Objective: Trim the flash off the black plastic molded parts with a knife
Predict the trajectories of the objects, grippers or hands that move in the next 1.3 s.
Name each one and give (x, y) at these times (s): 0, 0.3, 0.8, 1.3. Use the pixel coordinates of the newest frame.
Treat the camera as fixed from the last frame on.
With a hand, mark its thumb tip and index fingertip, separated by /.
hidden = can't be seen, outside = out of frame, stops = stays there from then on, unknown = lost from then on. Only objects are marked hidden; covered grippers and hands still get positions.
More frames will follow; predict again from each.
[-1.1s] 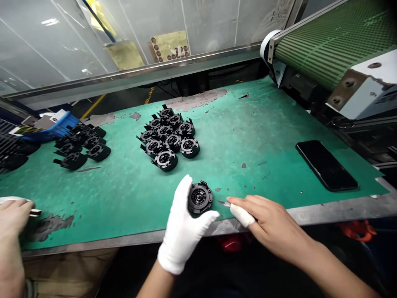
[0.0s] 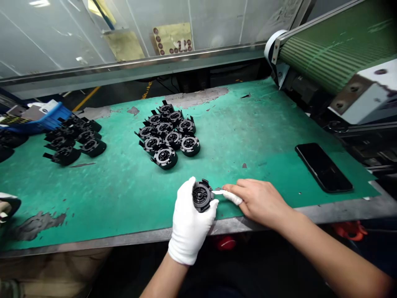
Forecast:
round black plastic molded part: (202, 196) (208, 225) (222, 236) (220, 235)
small metal trimming knife: (220, 192) (237, 226) (254, 244) (236, 232)
left hand: (212, 199)/(193, 179) (209, 215)/(198, 192) (215, 231)/(210, 222) (210, 228)/(211, 220)
right hand: (238, 195)/(223, 189) (228, 254)/(219, 211) (247, 250)/(236, 234) (243, 234)/(233, 253)

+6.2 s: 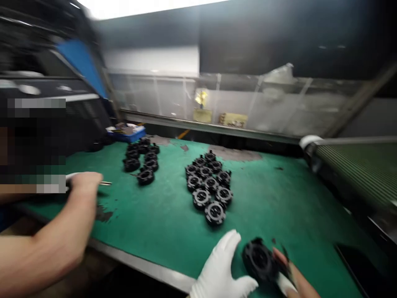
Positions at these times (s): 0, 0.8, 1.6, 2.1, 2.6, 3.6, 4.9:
round black plastic molded part: (259, 261) (260, 271) (244, 264) (245, 274) (223, 266) (230, 272) (236, 271)
small metal trimming knife: (287, 261) (286, 285) (274, 284) (308, 257) (277, 285) (261, 271) (260, 283)
left hand: (244, 281)/(233, 234) outside/(259, 245) (259, 293)/(236, 233) (255, 297)/(245, 242) (234, 285)/(218, 231) (234, 283)/(230, 242) (240, 292)/(230, 239)
right hand: (269, 270)/(264, 244) outside/(297, 279) outside/(277, 283) (322, 272)/(308, 258) outside/(277, 286) outside/(260, 272) outside/(261, 283)

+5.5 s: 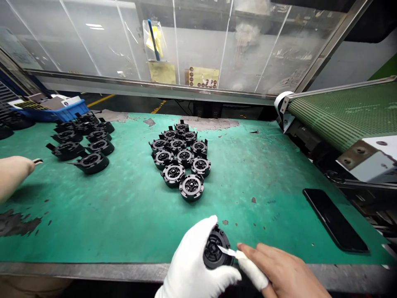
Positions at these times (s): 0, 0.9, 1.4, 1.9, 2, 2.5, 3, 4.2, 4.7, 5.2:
small metal trimming knife: (230, 252) (230, 251) (229, 250) (230, 249) (230, 247) (235, 250) (245, 246) (232, 247) (232, 241) (235, 255)
left hand: (224, 272)/(210, 220) (226, 265)/(212, 219) (227, 262)/(211, 219) (230, 258)/(210, 220) (231, 258)/(212, 220) (241, 265)/(217, 220) (246, 277)/(221, 220) (244, 296)/(224, 212) (246, 295)/(223, 213) (247, 294)/(225, 214)
right hand: (262, 275)/(236, 250) (265, 274)/(236, 250) (269, 279)/(236, 249) (268, 286)/(239, 249) (266, 280)/(240, 248) (259, 265)/(241, 250) (266, 271)/(247, 255) (253, 258)/(239, 249) (261, 257)/(244, 242) (262, 276)/(249, 277)

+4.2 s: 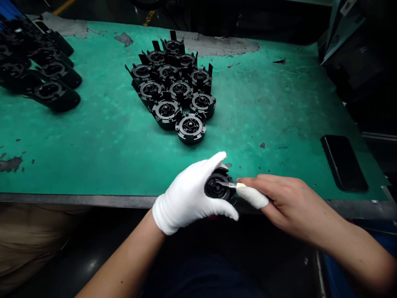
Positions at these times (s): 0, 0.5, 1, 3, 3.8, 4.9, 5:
round black plastic molded part: (218, 185) (219, 187) (220, 188) (221, 189) (222, 188) (217, 190) (230, 197)
small metal trimming knife: (230, 185) (229, 180) (231, 190) (235, 180) (246, 189) (229, 174) (240, 165)
left hand: (239, 221)/(225, 153) (241, 221)/(224, 153) (243, 220)/(227, 155) (243, 227)/(233, 164) (244, 227)/(233, 165) (225, 199)/(212, 164) (233, 203)/(206, 169)
right hand: (251, 193)/(236, 186) (260, 193)/(243, 181) (257, 206)/(244, 206) (264, 189)/(244, 182) (272, 210)/(248, 195) (239, 199)/(228, 178) (251, 191)/(238, 171)

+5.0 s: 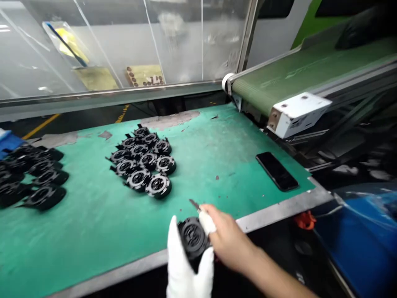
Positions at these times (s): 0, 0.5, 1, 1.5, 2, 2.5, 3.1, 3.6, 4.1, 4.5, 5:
round black plastic molded part: (194, 238) (200, 232) (202, 232) (203, 232) (194, 236) (197, 227) stops
small metal trimming knife: (197, 206) (218, 230) (220, 231) (219, 242) (209, 227) (216, 223) (222, 241) (216, 232) (220, 224) (213, 221) (211, 222)
left hand: (198, 242)/(172, 220) (215, 254)/(195, 211) (222, 257)/(198, 212) (224, 258)/(199, 213) (207, 249)/(188, 226) (210, 244)/(184, 214) (218, 241)/(191, 208) (218, 239)/(191, 209) (218, 239)/(192, 210) (216, 237)/(193, 210) (216, 237)/(196, 212)
right hand: (208, 225)/(197, 212) (242, 244)/(221, 232) (244, 244)/(222, 235) (244, 258)/(224, 241) (210, 237)/(205, 228) (231, 234)/(218, 227) (239, 249)/(223, 246) (235, 249)/(223, 246) (231, 238)/(218, 234) (228, 228)/(217, 222) (230, 231)/(218, 219)

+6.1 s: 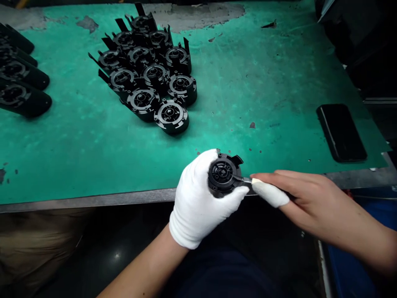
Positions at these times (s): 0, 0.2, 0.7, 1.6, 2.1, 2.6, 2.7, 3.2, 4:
round black plastic molded part: (223, 174) (221, 173) (227, 168) (243, 169) (243, 168) (232, 170) (228, 171) (226, 168) (231, 172)
small metal trimming knife: (246, 180) (244, 176) (247, 156) (256, 173) (259, 167) (262, 170) (253, 174) (247, 172) (247, 181)
left hand: (241, 187)/(224, 157) (241, 186)/(222, 155) (240, 183)/(225, 156) (267, 186)/(237, 144) (261, 176)/(246, 154) (249, 187)/(245, 151) (241, 189)/(245, 157) (237, 183)/(232, 141) (255, 191)/(232, 146)
right hand: (267, 188)/(249, 178) (269, 186)/(252, 178) (269, 161)/(251, 154) (284, 180)/(262, 172) (286, 177)/(265, 165) (287, 178)/(267, 170) (280, 181)/(259, 173) (275, 172)/(251, 166) (283, 197)/(254, 179)

